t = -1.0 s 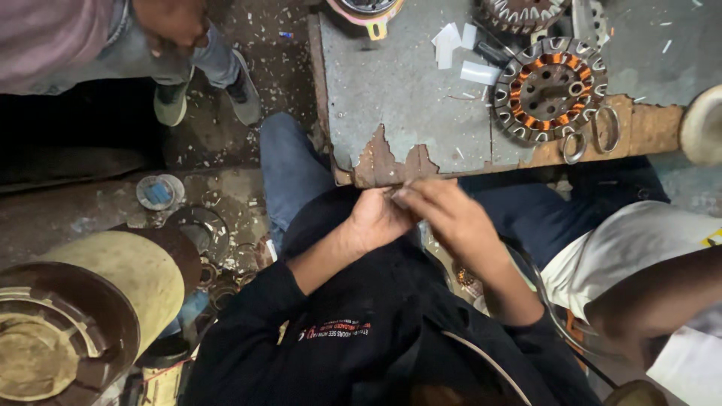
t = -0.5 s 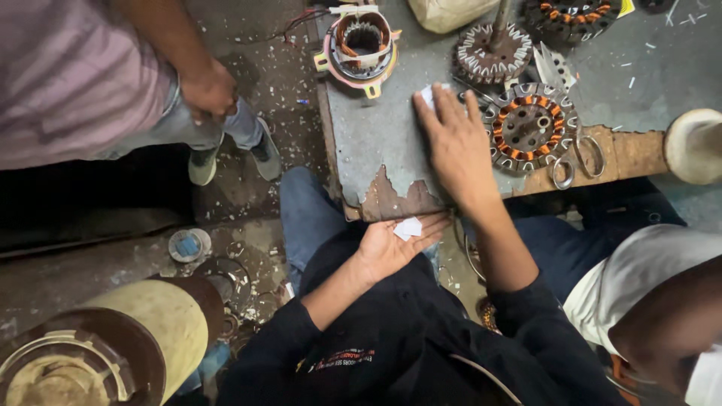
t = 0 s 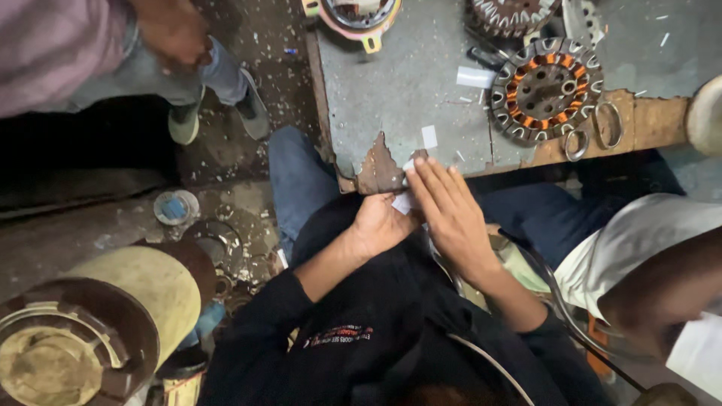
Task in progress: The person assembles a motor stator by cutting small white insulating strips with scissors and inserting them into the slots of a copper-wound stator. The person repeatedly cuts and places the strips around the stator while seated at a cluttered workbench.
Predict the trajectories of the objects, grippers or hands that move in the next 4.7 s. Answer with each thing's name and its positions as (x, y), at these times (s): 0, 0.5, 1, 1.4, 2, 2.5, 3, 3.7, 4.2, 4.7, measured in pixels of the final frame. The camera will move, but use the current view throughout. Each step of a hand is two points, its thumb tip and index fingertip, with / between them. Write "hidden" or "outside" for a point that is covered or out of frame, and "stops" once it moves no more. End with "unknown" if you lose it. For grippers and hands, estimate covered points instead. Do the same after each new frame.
bunch of small white insulating strips: (404, 200) (405, 204) (393, 219) (399, 192) hidden hidden hidden hidden hidden hidden
left hand: (398, 179)/(419, 173) (397, 176)/(423, 174) (400, 198)/(412, 205) (410, 154)/(415, 174) unknown
right hand: (427, 206)/(412, 168) (433, 185)/(420, 149) (451, 197)/(443, 180) (457, 158)/(454, 149) (466, 154)/(471, 149) (453, 162)/(457, 156) (421, 185)/(436, 164) (425, 285)/(420, 289) (433, 261)/(429, 272) (538, 186)/(534, 189)

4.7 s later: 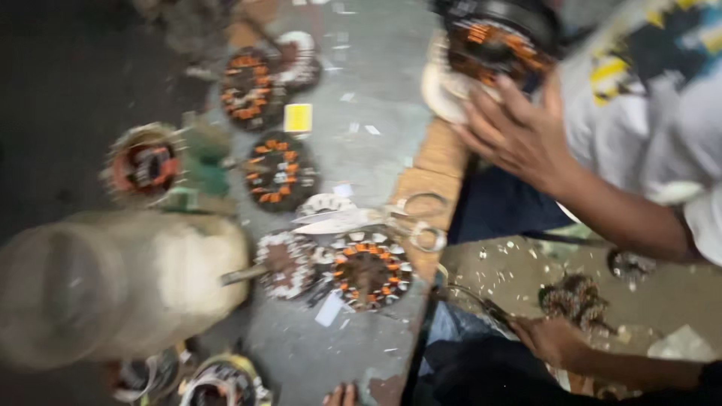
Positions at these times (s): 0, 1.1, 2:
left hand: (349, 378)/(332, 367) (392, 366)/(367, 360) (412, 400)/(390, 401)
right hand: (488, 238)/(491, 231) (585, 268)/(571, 273) (492, 306)/(483, 314)

